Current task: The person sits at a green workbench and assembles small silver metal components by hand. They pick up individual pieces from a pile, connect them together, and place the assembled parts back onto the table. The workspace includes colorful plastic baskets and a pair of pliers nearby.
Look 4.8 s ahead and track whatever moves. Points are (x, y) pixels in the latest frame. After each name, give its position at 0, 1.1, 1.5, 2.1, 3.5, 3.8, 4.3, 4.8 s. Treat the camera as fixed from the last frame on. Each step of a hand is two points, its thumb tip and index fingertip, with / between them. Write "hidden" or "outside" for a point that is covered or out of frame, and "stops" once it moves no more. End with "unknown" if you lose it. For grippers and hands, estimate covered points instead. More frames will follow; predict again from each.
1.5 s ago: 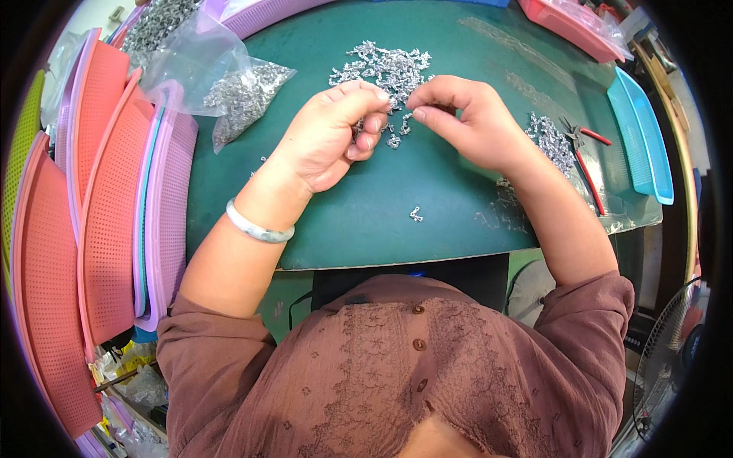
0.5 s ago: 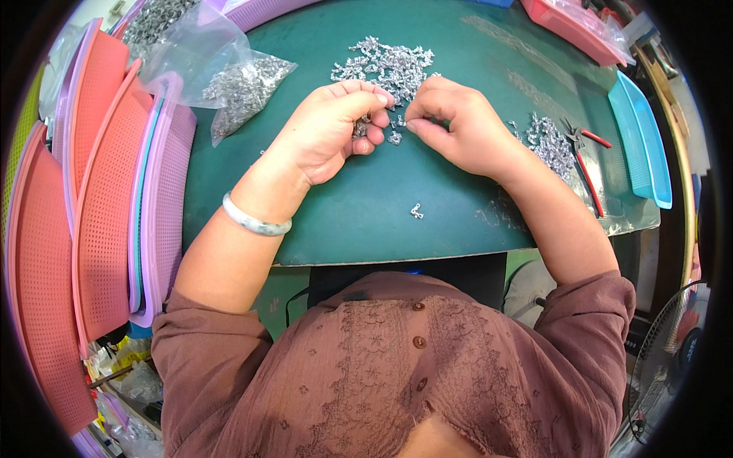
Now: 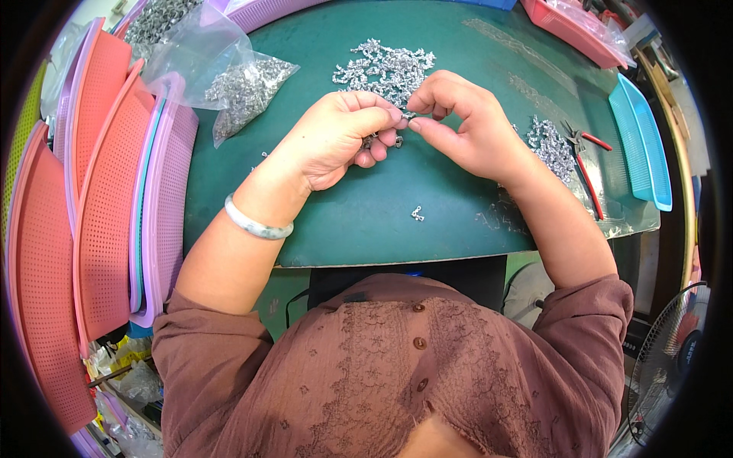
small silver metal connector: hidden (410, 131) (407, 121) (416, 125) (417, 109) (418, 108) (413, 113) (412, 115)
left hand: (395, 112)/(402, 122) (381, 108)/(388, 104) (400, 115)/(403, 125) (402, 126)/(403, 120) (397, 115)/(401, 117) (390, 117)/(401, 113) (404, 112)/(408, 119) (402, 112)/(406, 118)
right hand: (420, 121)/(420, 112) (421, 128)/(422, 124) (421, 124)/(421, 116) (429, 122)/(427, 122) (427, 109)/(423, 107) (428, 108)/(419, 101) (424, 110)/(415, 96) (423, 114)/(415, 94)

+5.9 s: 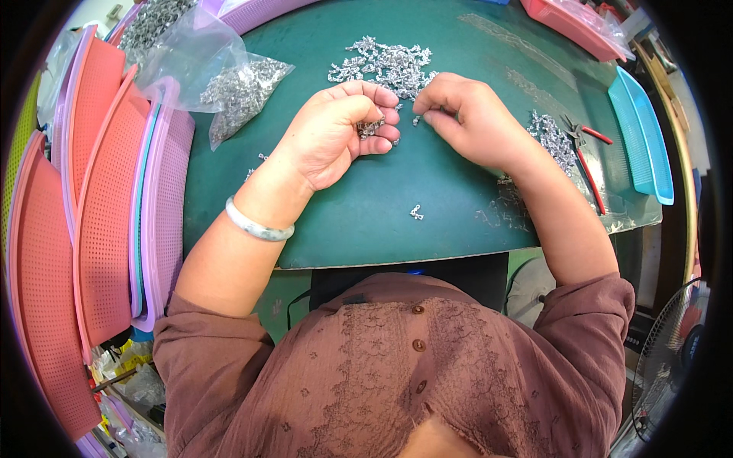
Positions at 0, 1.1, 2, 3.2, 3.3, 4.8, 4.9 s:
left hand: (375, 112)/(392, 102) (385, 97)/(395, 108) (404, 117)/(405, 117) (374, 97)/(388, 101) (375, 96)/(389, 102) (407, 110)/(405, 118) (408, 109)/(405, 119)
right hand: (432, 118)/(423, 112) (438, 108)/(445, 107) (433, 107)/(426, 93) (434, 117)/(427, 110) (434, 117)/(427, 111) (423, 118)/(413, 103) (422, 118)/(416, 108)

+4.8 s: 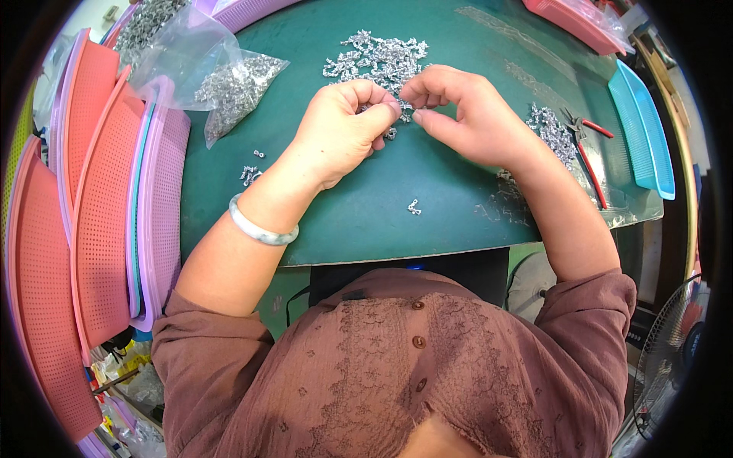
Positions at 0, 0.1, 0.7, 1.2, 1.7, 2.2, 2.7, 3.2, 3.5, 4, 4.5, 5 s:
handful of small silver metal parts: (363, 109) (364, 110) hidden hidden hidden hidden hidden (356, 108) (352, 129) (346, 164) (356, 123) hidden
small silver metal connector: hidden hidden (427, 119) (428, 124) (413, 114) (409, 106) (409, 111) hidden hidden hidden hidden hidden
left hand: (404, 104)/(402, 112) (405, 103)/(402, 113) (404, 105)/(402, 113) (403, 107)/(403, 114) (408, 115)/(411, 124) (399, 111)/(405, 119) (403, 113)/(406, 110) (356, 77)/(376, 84) (377, 141)/(365, 146) (371, 136)/(364, 143) (376, 94)/(387, 98) (392, 111)/(398, 120)
right hand: (421, 112)/(411, 97) (419, 112)/(413, 102) (465, 119)/(461, 112) (441, 119)/(439, 112) (428, 116)/(428, 109) (423, 108)/(421, 107) (423, 113)/(421, 107) (425, 113)/(423, 106) (418, 119)/(416, 114) (424, 106)/(422, 102) (434, 116)/(431, 111) (428, 124)/(428, 119)

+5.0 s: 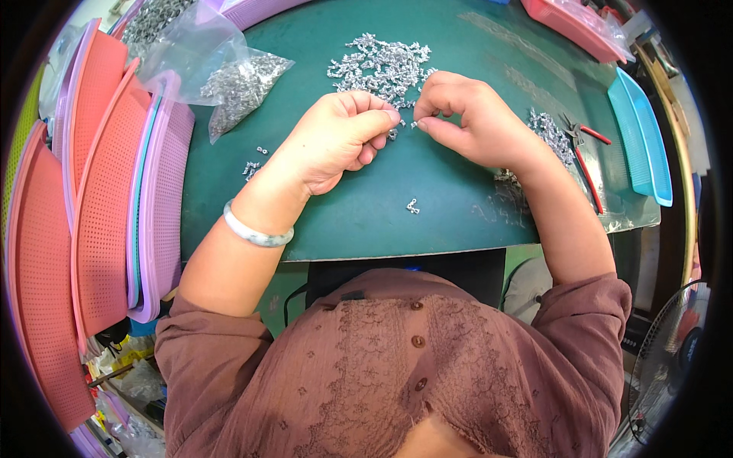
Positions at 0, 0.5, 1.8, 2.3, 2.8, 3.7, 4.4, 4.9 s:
handful of small silver metal parts: hidden hidden (360, 128) (359, 123) (369, 139) (365, 134) (353, 110) (349, 118)
left hand: (393, 112)/(399, 121) (402, 114)/(404, 121) (382, 94)/(387, 102) (371, 90)/(382, 105) (394, 109)/(399, 119) (387, 100)/(393, 114) (359, 85)/(369, 83) (366, 89)/(374, 91)
right hand: (428, 126)/(428, 121) (420, 117)/(418, 108) (417, 118)/(417, 110) (414, 117)/(416, 114) (414, 114)/(416, 105) (414, 114)/(415, 106) (405, 136)/(407, 130) (405, 135)/(406, 129)

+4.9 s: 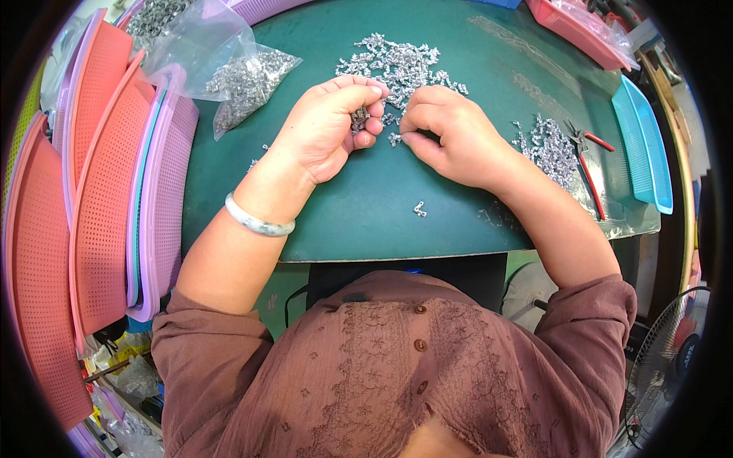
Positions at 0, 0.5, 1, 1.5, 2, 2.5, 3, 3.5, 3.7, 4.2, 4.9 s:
handful of small silver metal parts: (359, 118) (372, 140) (370, 142) (370, 140) (363, 111) (358, 118) (366, 133) (371, 139) (371, 139) (371, 134) (358, 118)
small silver metal connector: (399, 137) (409, 116) (410, 114) (412, 110) hidden hidden hidden hidden hidden hidden hidden
small silver metal connector: hidden hidden hidden hidden (393, 143) (393, 143) (403, 113) (410, 111) (411, 113) (410, 111) hidden
left hand: (376, 89)/(384, 91) (401, 111)/(406, 119) (402, 114)/(407, 114) (401, 116)/(407, 112) (369, 86)/(384, 89) (377, 90)/(384, 93) (393, 104)/(398, 118) (402, 111)/(405, 120) (402, 111)/(405, 117) (398, 105)/(399, 112) (375, 87)/(384, 93)
right hand: (413, 137)/(415, 131) (425, 119)/(426, 111) (426, 117)/(421, 112) (427, 114)/(425, 109) (410, 143)/(410, 135) (431, 153)/(431, 141) (421, 119)/(420, 114) (423, 114)/(417, 110) (424, 116)/(418, 112) (427, 113)/(418, 106) (428, 128)/(427, 127)

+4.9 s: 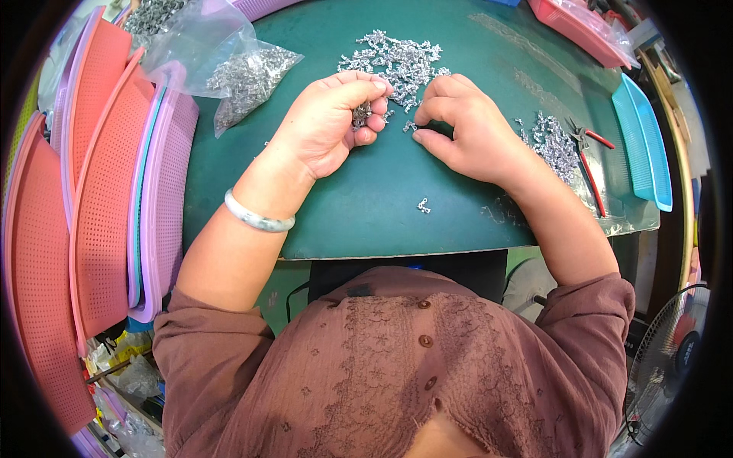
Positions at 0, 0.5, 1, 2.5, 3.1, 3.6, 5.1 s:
handful of small silver metal parts: (361, 114) (362, 119) (373, 134) (358, 109) (350, 104) (359, 117) hidden
small silver metal connector: (410, 127) (408, 125) (410, 108) hidden hidden hidden hidden
small silver metal connector: hidden hidden hidden (403, 121) (404, 113) (415, 127) (412, 108)
left hand: (378, 84)/(387, 90) (382, 95)/(391, 96) (400, 102)/(405, 114) (370, 83)/(379, 86) (365, 74)/(373, 78) (381, 87)/(387, 94) (405, 112)/(402, 114)
right hand: (431, 125)/(429, 124) (423, 123)/(424, 120) (427, 112)/(427, 104) (418, 123)/(412, 121) (441, 112)/(419, 109) (435, 125)/(429, 122) (426, 116)/(424, 109)

